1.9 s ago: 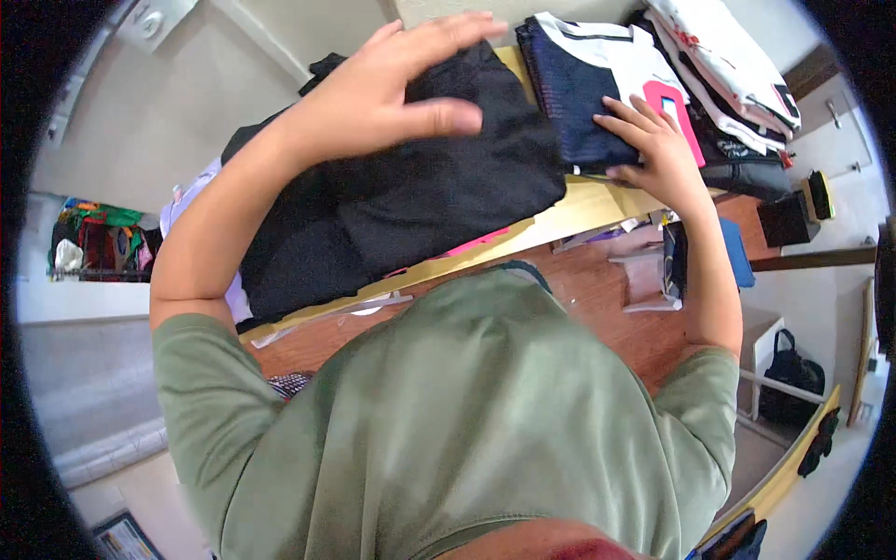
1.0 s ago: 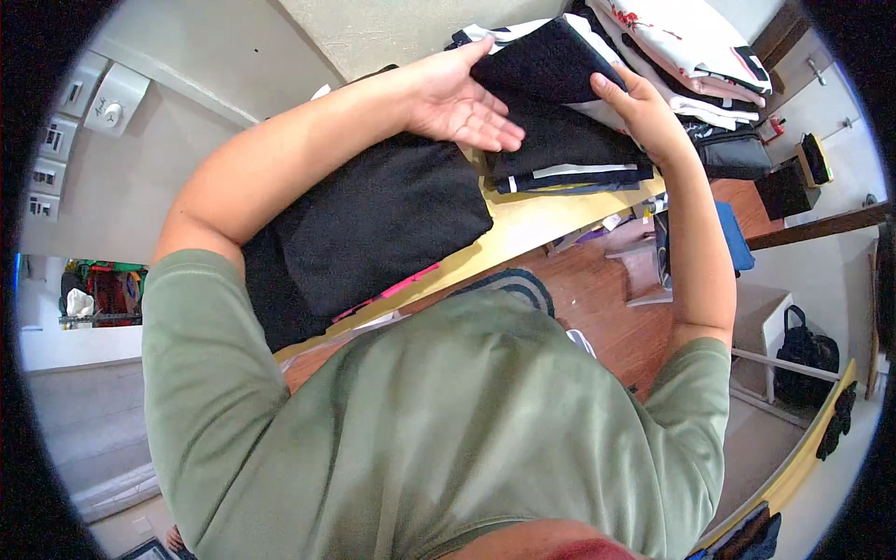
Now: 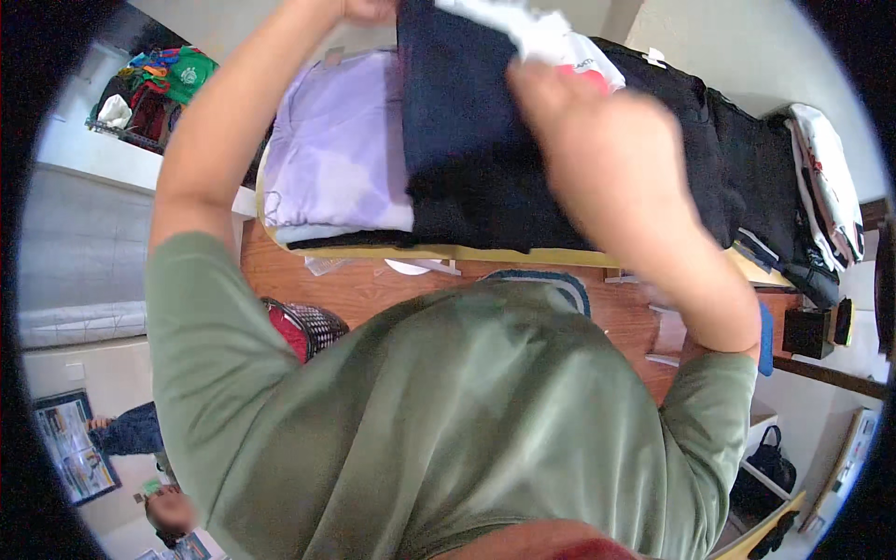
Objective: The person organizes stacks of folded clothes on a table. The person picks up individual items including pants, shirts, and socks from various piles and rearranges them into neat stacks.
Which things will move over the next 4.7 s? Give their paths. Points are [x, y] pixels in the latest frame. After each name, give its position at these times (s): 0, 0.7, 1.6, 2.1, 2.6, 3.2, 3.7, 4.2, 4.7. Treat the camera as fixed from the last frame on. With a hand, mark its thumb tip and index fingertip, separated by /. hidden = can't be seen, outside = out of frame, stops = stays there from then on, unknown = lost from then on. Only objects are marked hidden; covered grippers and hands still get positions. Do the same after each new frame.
navy and white shirt with pink print: [490, 91] [487, 140] [507, 159] stops
plain black folded garment: [756, 168] [756, 168] [756, 168] [773, 167] [456, 26] [361, 134] [353, 149] [355, 163] [355, 163]
navy shirt with white bars: [756, 248] [756, 248] [756, 248] [756, 248] [756, 248] [756, 248] [756, 248] [756, 248] [759, 167]
left hand: outside/[470, 0] [448, 18]/outside [720, 42]/[704, 76] [788, 126]/[785, 139] unknown
right hand: [566, 129]/[532, 85] [456, 240]/[461, 160] [744, 208]/[745, 190] [814, 224]/[806, 201] unknown

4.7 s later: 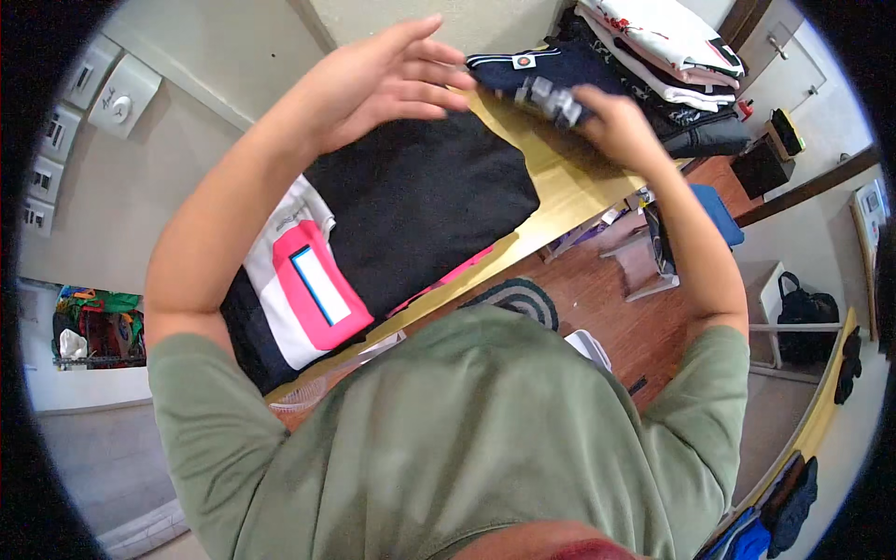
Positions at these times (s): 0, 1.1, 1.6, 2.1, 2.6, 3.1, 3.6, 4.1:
navy shirt with white bars: [546, 87] [395, 196] [404, 198] [440, 191] stops
white shirt with red blossoms: [665, 31] [665, 31] [665, 31] [665, 31] [646, 3] [674, 23] [415, 74] [344, 198]
pink folded garment: hidden hidden [658, 66] [658, 66] [663, 38] [642, 38] [306, 201] [339, 288]
left hand: [442, 41]/[463, 72] [290, 141]/[302, 124] [383, 151]/[339, 53] [410, 116]/[392, 57] outside/[608, 36] outside [154, 47]/[193, 23] [260, 182]/[251, 192]
right hand: [587, 114]/[568, 88] [455, 110]/[460, 69] [446, 111]/[461, 59] [676, 65]/[667, 15] [680, 43]/[676, 33] [752, 32]/[735, 18] outside [345, 113]/[351, 51]

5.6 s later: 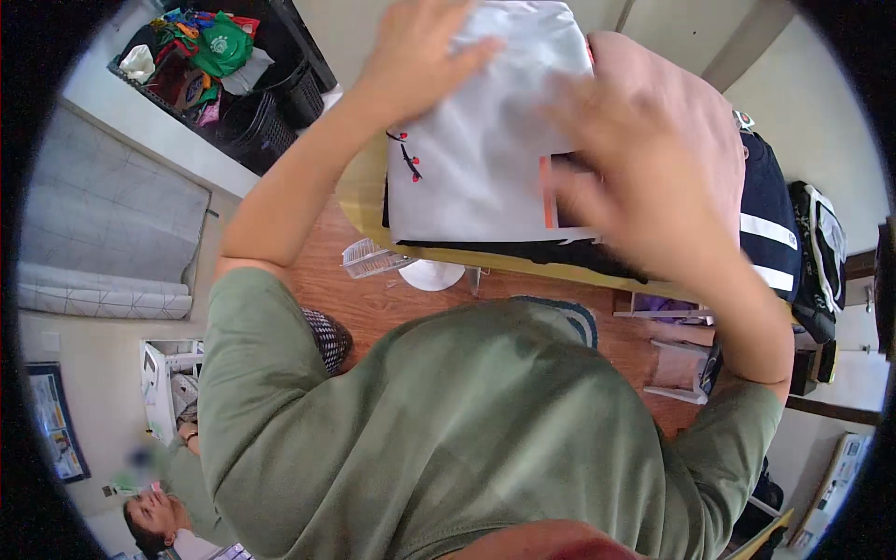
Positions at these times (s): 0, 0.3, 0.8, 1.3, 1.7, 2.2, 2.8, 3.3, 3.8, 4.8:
white shirt with red blossoms: [483, 133] [509, 153] [502, 107] [513, 95] [525, 107] [852, 218] stops
black and white panel garment: [826, 238] [826, 238] [826, 238] [826, 238] [827, 235] [849, 232] [772, 148] [784, 191] [787, 220] [787, 220]
plain white folded garment: [841, 285] [841, 285] [841, 285] [841, 285] [841, 285] [841, 285] [841, 285] [841, 285] [855, 241] [799, 225]
left hand: [488, 58]/outside [598, 151]/[575, 51] [380, 27]/[402, 29] [419, 91]/[434, 105] [426, 114]/[444, 123] [718, 9]/[736, 67] [763, 73]/[754, 67] [751, 199]/[778, 160] [857, 189]/[834, 207] [747, 83]/[753, 75]
right hand: [569, 169]/[551, 104] [618, 88]/[623, 56] [832, 188]/[816, 175] [824, 300]/[844, 285] [818, 287]/[823, 253] [865, 235]/[861, 225] [807, 211]/[812, 168] [833, 255]/[844, 219] [867, 256]/[860, 248] [780, 281]/[793, 239]

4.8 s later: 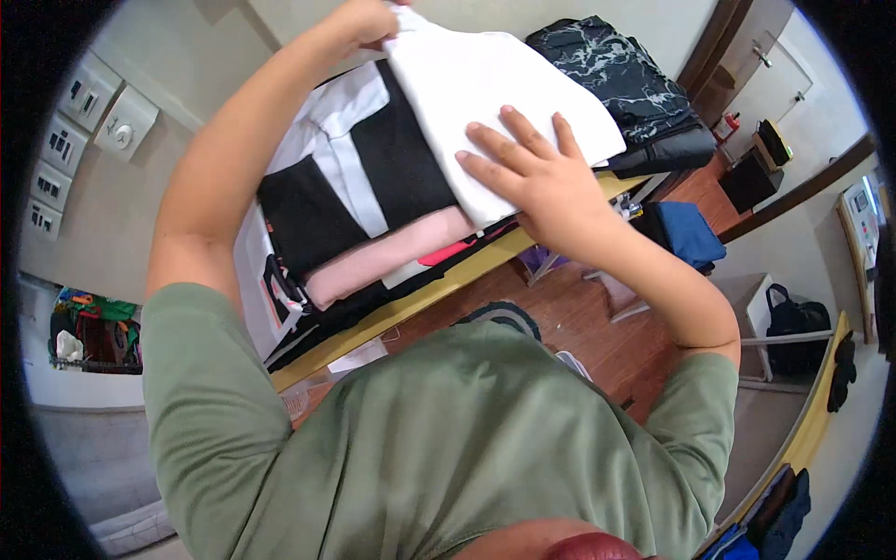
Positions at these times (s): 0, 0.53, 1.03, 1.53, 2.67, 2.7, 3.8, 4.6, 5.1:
plain white folded garment: [497, 112] [512, 126] [381, 133] stops
black marble-patterned garment: [616, 77] [616, 77] [646, 26] [651, 58] [723, 29] [701, 33] [690, 103] [679, 140] [679, 140]
black shorts with gray stripe: hidden hidden [634, 89] [571, 83] [650, 69] [660, 79] [761, 59] [568, 6] [147, 251]
left hand: [381, 44]/[393, 24] [493, 75]/[480, 54] [579, 5]/[583, 61] outside outside outside [672, 111]/[648, 87] outside unknown
right hand: [511, 192]/[463, 152] [628, 153]/[606, 96] [680, 26]/[665, 24] [716, 80]/[690, 80] [702, 46]/[690, 33] [716, 54]/[707, 40] unknown

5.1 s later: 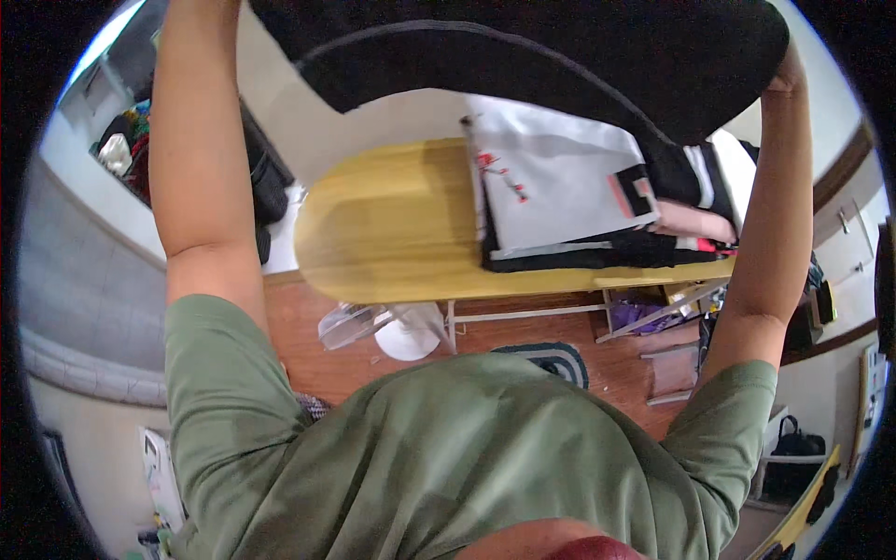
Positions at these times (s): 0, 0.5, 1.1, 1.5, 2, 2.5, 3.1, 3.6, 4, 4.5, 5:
black shorts with gray stripe: [532, 56] [384, 233] [389, 216] [388, 215] [377, 231] [380, 227] [372, 218] [351, 233] [465, 185] [574, 151] [568, 156]
left hand: outside [352, 167]/[347, 146] [400, 229]/[393, 187] [421, 274]/[417, 252] [328, 258]/[338, 239] [418, 318]/[411, 312] [346, 281]/[339, 277] unknown
right hand: outside [458, 185]/[430, 179] [499, 235]/[469, 212] [509, 230]/[477, 196] [499, 208]/[473, 186] [486, 217]/[473, 203] [487, 196]/[470, 187] outside unknown

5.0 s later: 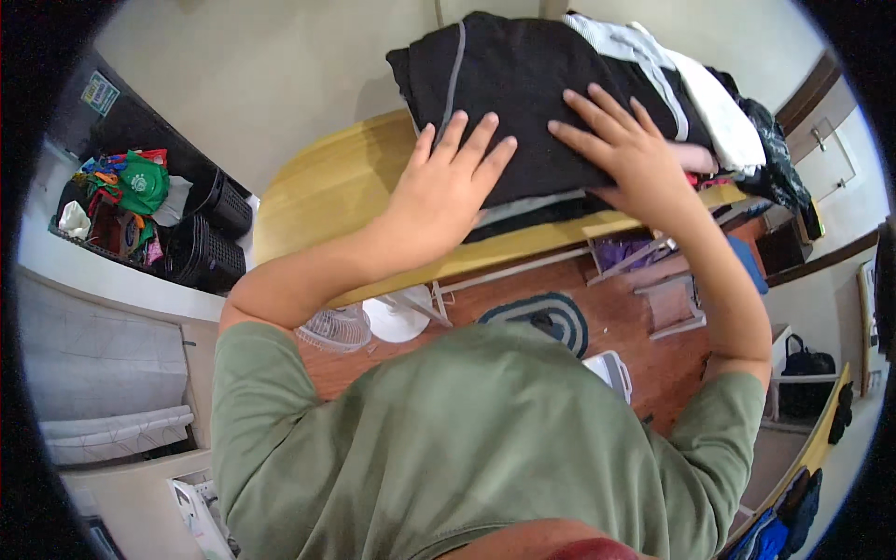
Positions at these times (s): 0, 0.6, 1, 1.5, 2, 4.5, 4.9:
black marble-patterned garment: [770, 154] [770, 154] [770, 154] [770, 154] [770, 154] hidden [521, 126]
black shorts with gray stripe: [518, 105] [517, 88] [494, 54] [481, 64] [729, 26] [653, 90] [653, 90]
left hand: [479, 214]/[513, 144] [450, 191]/[470, 159] [398, 20]/[412, 19] [461, 120]/[473, 71] unknown
right hand: [604, 184]/[554, 125] [670, 138]/[639, 118] outside [577, 65]/[559, 39] unknown

